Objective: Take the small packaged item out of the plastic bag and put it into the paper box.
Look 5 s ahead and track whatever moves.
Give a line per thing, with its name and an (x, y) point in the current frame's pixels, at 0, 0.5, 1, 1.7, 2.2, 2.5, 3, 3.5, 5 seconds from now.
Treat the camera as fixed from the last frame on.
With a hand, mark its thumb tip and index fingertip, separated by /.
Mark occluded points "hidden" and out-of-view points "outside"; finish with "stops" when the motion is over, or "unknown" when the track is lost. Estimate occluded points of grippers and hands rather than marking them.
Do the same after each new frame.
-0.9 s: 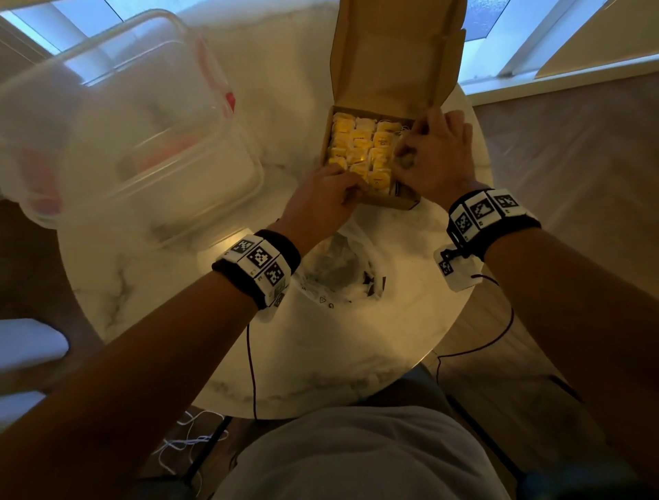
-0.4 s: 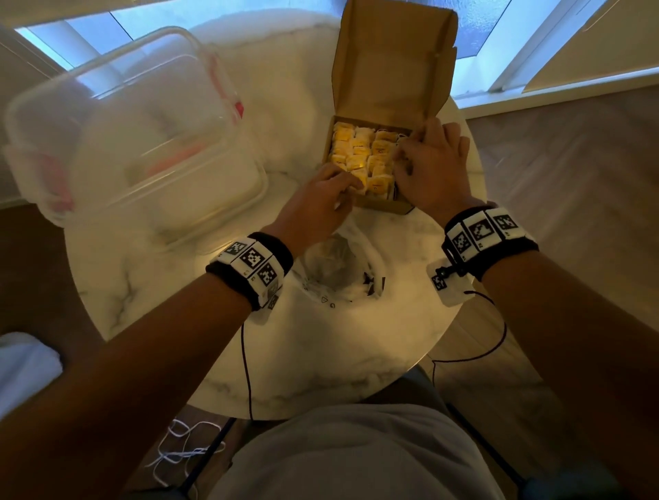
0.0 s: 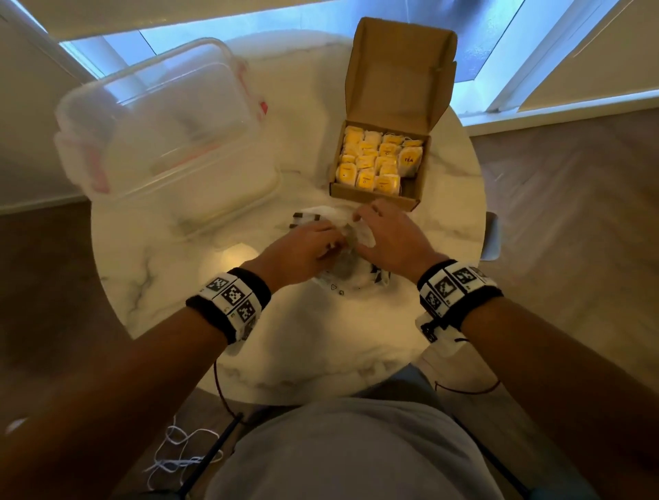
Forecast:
clear plastic bag with black print: (345, 250) (347, 253) (346, 257) (342, 255) (340, 257) (335, 258) (335, 253) (339, 255) (346, 264)
small yellow-labeled tea packet: hidden hidden hidden hidden hidden hidden (346, 266) (353, 249) (356, 243)
left hand: (336, 254)/(345, 246) (341, 266)/(342, 233) (338, 270)/(339, 255) (344, 271)/(338, 259) (342, 280)/(334, 259) (346, 261)/(337, 251) (325, 238)/(319, 237) (326, 257)/(333, 248) (340, 265)/(347, 254)
right hand: (354, 245)/(357, 224) (372, 231)/(369, 226) (368, 243)/(368, 228) (365, 276)/(357, 258) (359, 276)/(355, 257) (352, 265)/(355, 260) (354, 266)/(356, 267) (358, 250)/(368, 263) (361, 242)/(363, 241)

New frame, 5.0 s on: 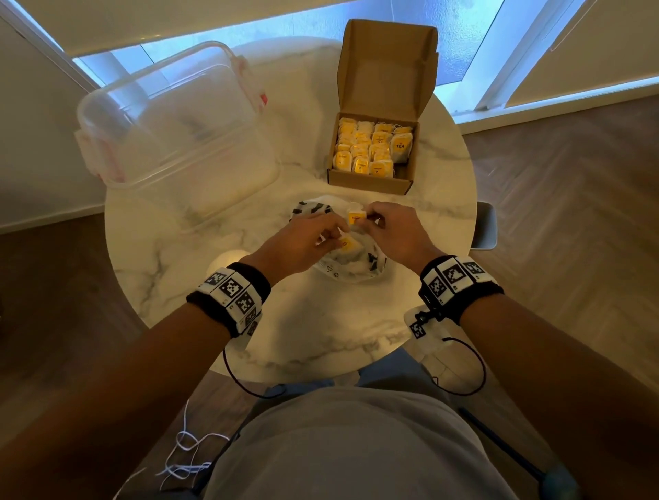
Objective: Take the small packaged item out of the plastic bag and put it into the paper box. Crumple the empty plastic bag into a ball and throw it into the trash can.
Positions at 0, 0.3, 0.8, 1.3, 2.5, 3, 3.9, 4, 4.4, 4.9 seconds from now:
clear plastic bag with black print: (345, 247) (345, 247) (345, 247) (345, 247) (345, 247) (340, 244) (367, 274) (381, 273) (465, 292) (540, 289)
small yellow-labeled tea packet: (354, 222) (348, 229) (360, 218) (408, 154) (398, 155) stops
left hand: (340, 241)/(346, 231) (342, 233)/(340, 217) (357, 219)/(351, 208) (372, 177)/(374, 173) (329, 191)/(328, 177) (318, 223)/(318, 217) (353, 267)/(357, 248) (372, 265)/(366, 242) (484, 323)/(485, 280) (570, 290)/(562, 276)
right hand: (359, 221)/(361, 220) (357, 231)/(357, 229) (356, 232)/(360, 229) (406, 154)/(414, 165) (380, 186)/(382, 182) (349, 273)/(362, 231) (377, 267)/(374, 279) (395, 269)/(399, 271) (497, 284)/(481, 278) (594, 284)/(579, 263)

